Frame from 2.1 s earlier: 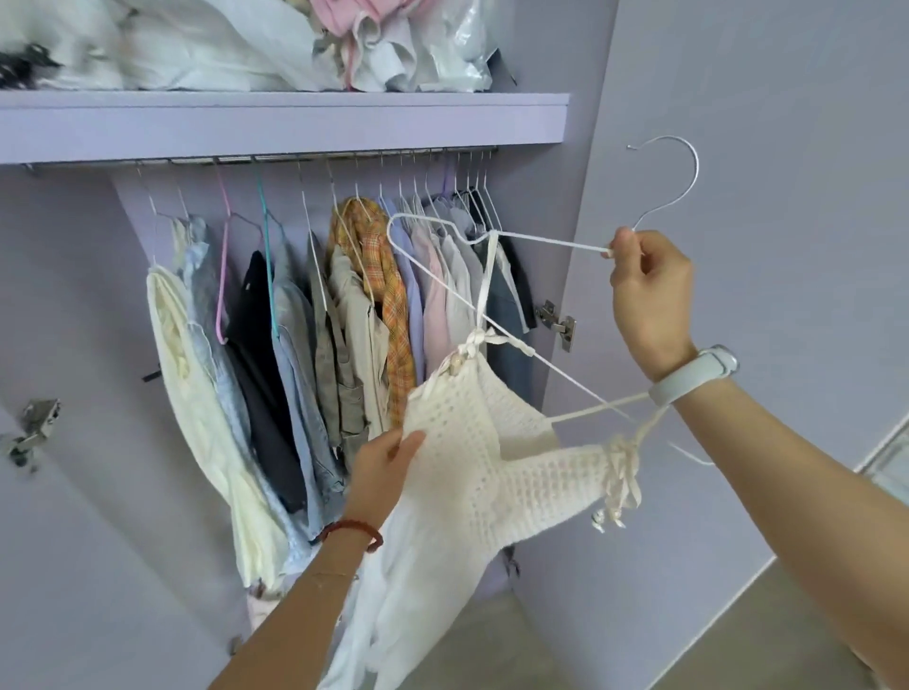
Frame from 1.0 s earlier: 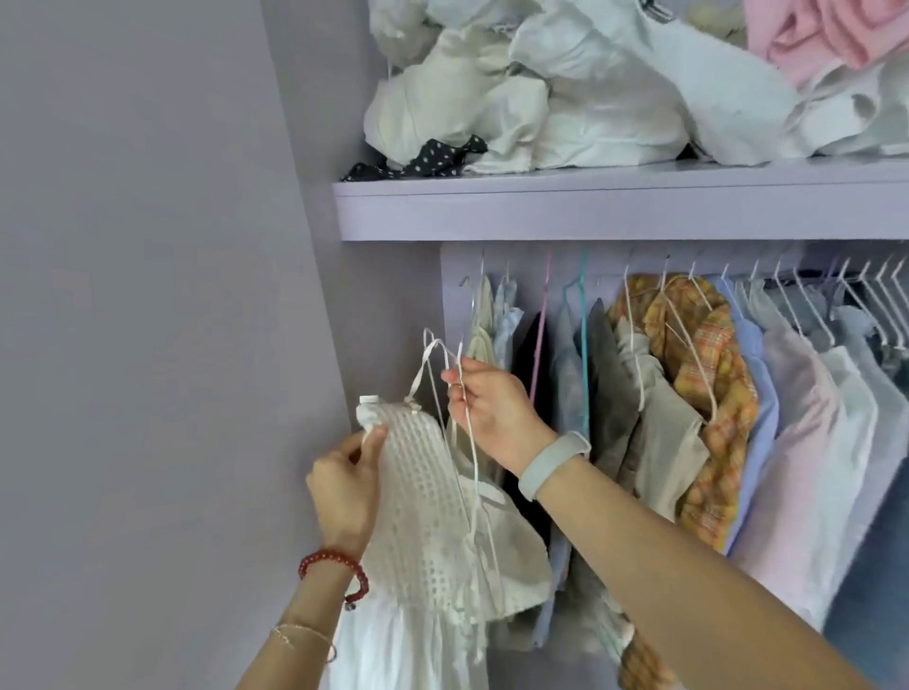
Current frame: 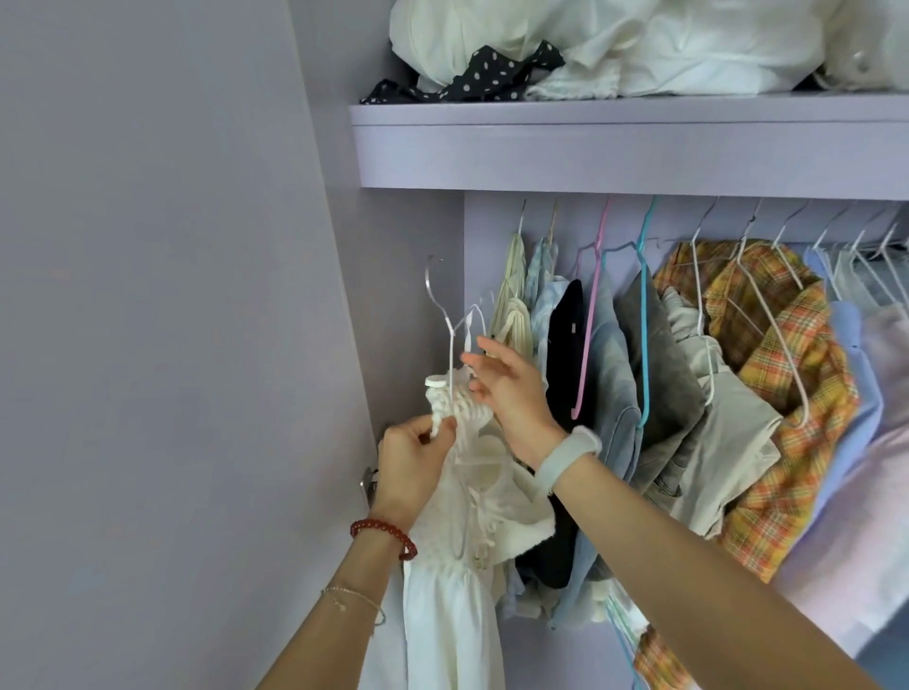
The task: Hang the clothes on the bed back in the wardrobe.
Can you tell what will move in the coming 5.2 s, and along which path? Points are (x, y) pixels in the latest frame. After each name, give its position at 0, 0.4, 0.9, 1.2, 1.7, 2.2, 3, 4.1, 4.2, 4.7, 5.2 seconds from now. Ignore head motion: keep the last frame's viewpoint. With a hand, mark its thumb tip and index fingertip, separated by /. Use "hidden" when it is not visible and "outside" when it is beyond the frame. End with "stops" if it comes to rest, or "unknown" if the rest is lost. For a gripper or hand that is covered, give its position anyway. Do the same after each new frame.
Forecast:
white crochet-top dress: (457, 548) (493, 552) (470, 477) (477, 416) (495, 383) (506, 358) (641, 582) stops
white wire hanger: (457, 391) (448, 387) (471, 315) (487, 291) (499, 292) (507, 287) (505, 268) stops
left hand: (450, 417)/(431, 454) (444, 389)/(435, 421) (433, 340)/(420, 374) (441, 292)/(449, 311) (456, 310)/(450, 309) (468, 314)/(469, 309) (527, 494)/(519, 465) unknown
right hand: (474, 364)/(470, 342) (446, 489)/(469, 500) (478, 397)/(475, 422) (491, 336)/(490, 355) (524, 358)/(520, 369) (519, 356)/(511, 368) (609, 514)/(604, 486) unknown

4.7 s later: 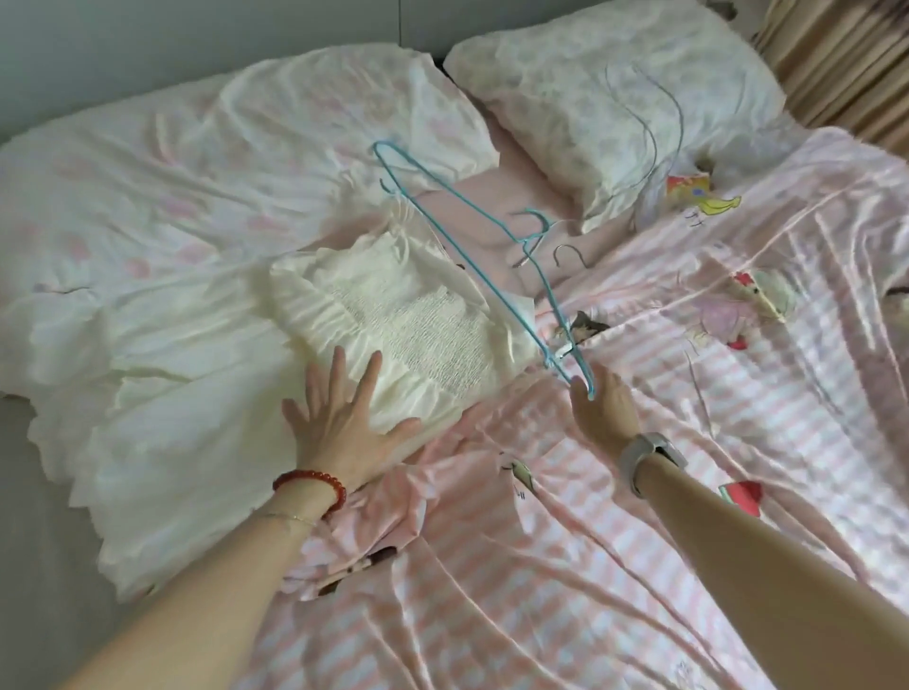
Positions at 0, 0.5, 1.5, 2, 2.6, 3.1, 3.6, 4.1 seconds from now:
cream smocked dress: (284, 370) (305, 375) (192, 480) outside outside hidden hidden hidden
left hand: (415, 414)/(375, 348) (400, 408)/(383, 393) unknown
right hand: (573, 378)/(585, 363) (528, 349)/(577, 334) outside/(736, 677) unknown

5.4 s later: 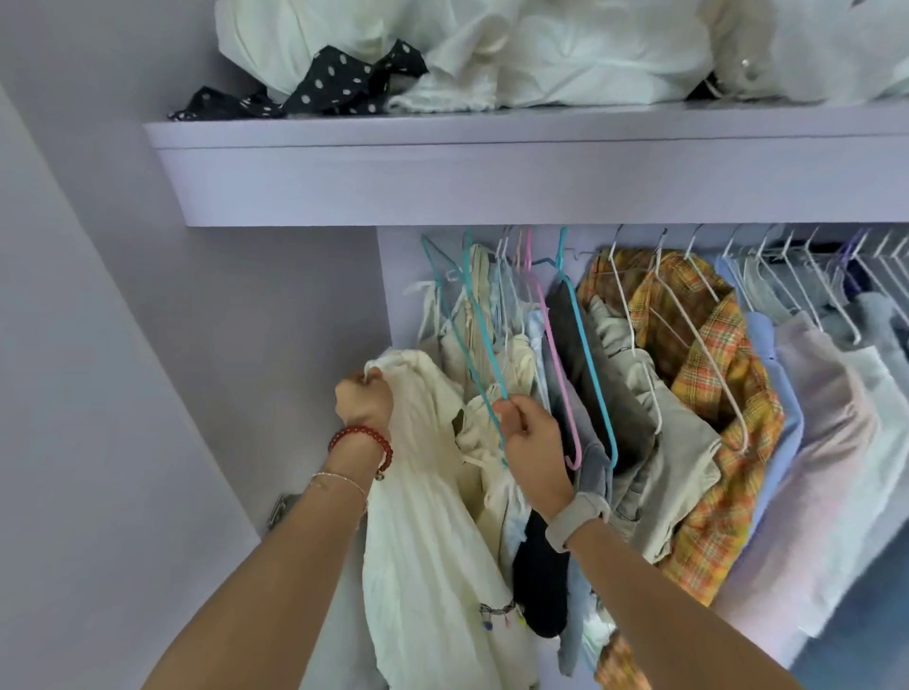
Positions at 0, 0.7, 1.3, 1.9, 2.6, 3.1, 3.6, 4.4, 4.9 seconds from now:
white crochet-top dress: (480, 441) (480, 441) (480, 441) (480, 441) (405, 444) hidden hidden hidden hidden
white wire hanger: (498, 292) (498, 292) (498, 292) (498, 292) (404, 299) (404, 280) (403, 290) stops
cream smocked dress: (426, 526) (404, 488) (416, 555) (407, 560) (401, 555) (411, 547) (395, 513) stops
turquoise plastic hanger: (472, 327) (451, 323) (431, 342) (381, 342) (384, 344) (395, 338) (406, 320) stops
light blue checked garment: (528, 349) (528, 349) (528, 349) (527, 327) (436, 445) (437, 427) (421, 381) stops
bunch of trousers on hangers: (604, 434) (604, 434) (604, 434) (604, 434) (604, 434) (574, 450) (560, 460) (531, 454) (530, 461)
orange plaid shirt: (717, 413) (717, 413) (717, 413) (717, 413) (717, 413) (717, 413) (717, 413) (717, 413) (691, 401)
left hand: (369, 367)/(372, 376) (374, 332)/(381, 343) (419, 299)/(426, 299) (379, 320)/(395, 318) (387, 325)/(402, 308) (415, 330)/(393, 297) (406, 325)/(358, 280) (525, 371)/(531, 324) (576, 324)/(555, 286)
right hand: (506, 402)/(492, 412) (461, 370)/(446, 366) (424, 359)/(418, 365) (527, 395)/(548, 361) (402, 374)/(420, 334) (524, 384)/(527, 354) (578, 373)/(579, 352) (580, 389)/(577, 362) (669, 384)/(647, 354)

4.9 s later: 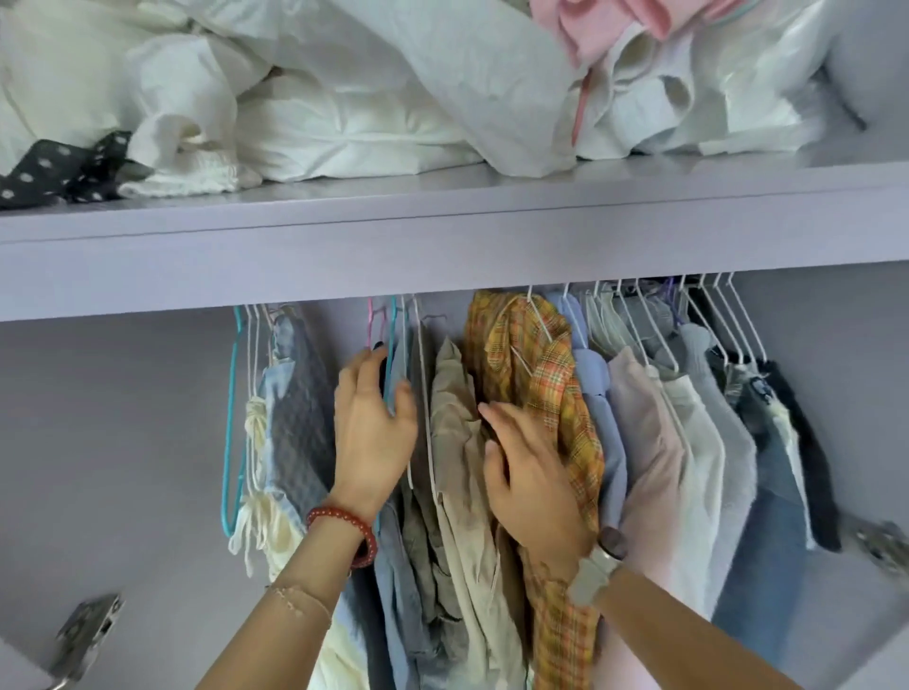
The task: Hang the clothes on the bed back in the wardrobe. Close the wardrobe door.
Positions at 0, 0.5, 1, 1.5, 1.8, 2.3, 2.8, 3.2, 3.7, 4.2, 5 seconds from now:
bunch of trousers on hangers: (419, 512) (425, 470) stops
orange plaid shirt: (554, 441) (569, 467) (567, 463) (565, 470) (604, 462) (643, 427) (703, 452) (696, 664) stops
bunch of pastel shirts on hangers: (668, 484) (658, 523) (638, 525) (558, 519) (580, 521) (582, 528) (572, 540) (578, 579) stops
bunch of denim and dark clothes on hangers: (774, 498) (774, 498) (774, 498) (774, 498) (774, 498) (747, 485) (752, 488) (805, 552) outside outside hidden
left hand: (401, 380)/(383, 342) (618, 419)/(565, 365) (561, 428)/(543, 368) (543, 422)/(534, 377) (627, 403)/(544, 356) (650, 411)/(626, 364) (644, 414)/(621, 369) (658, 477)/(632, 417) outside unknown
right hand: (490, 435)/(480, 403) (677, 427)/(682, 414) (684, 419)/(679, 400) (583, 430)/(589, 385) (653, 435)/(632, 407) (728, 378)/(781, 354) (755, 387)/(781, 374) (797, 468)/(791, 426) unknown

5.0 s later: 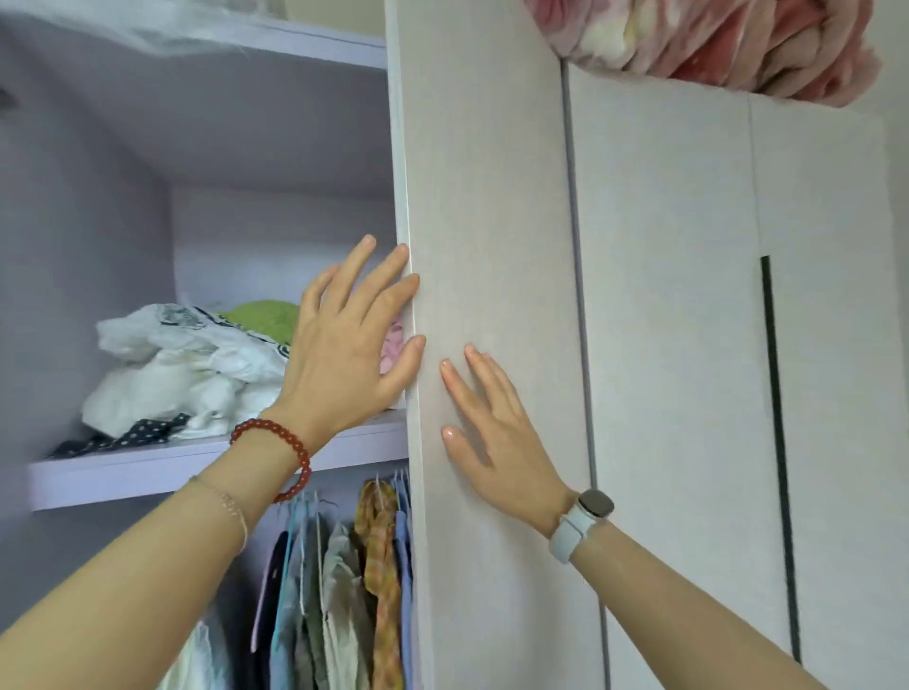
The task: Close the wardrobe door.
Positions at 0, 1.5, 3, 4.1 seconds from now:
wardrobe door without handle: (497, 341) (430, 409) stops
wardrobe door with black handle: hidden outside (120, 412) (137, 442)
left hand: (419, 330)/(410, 280) outside (278, 508)/(292, 442) (319, 474)/(311, 427)
right hand: (444, 421)/(446, 355) outside (305, 585)/(316, 514) (362, 480)/(349, 448)

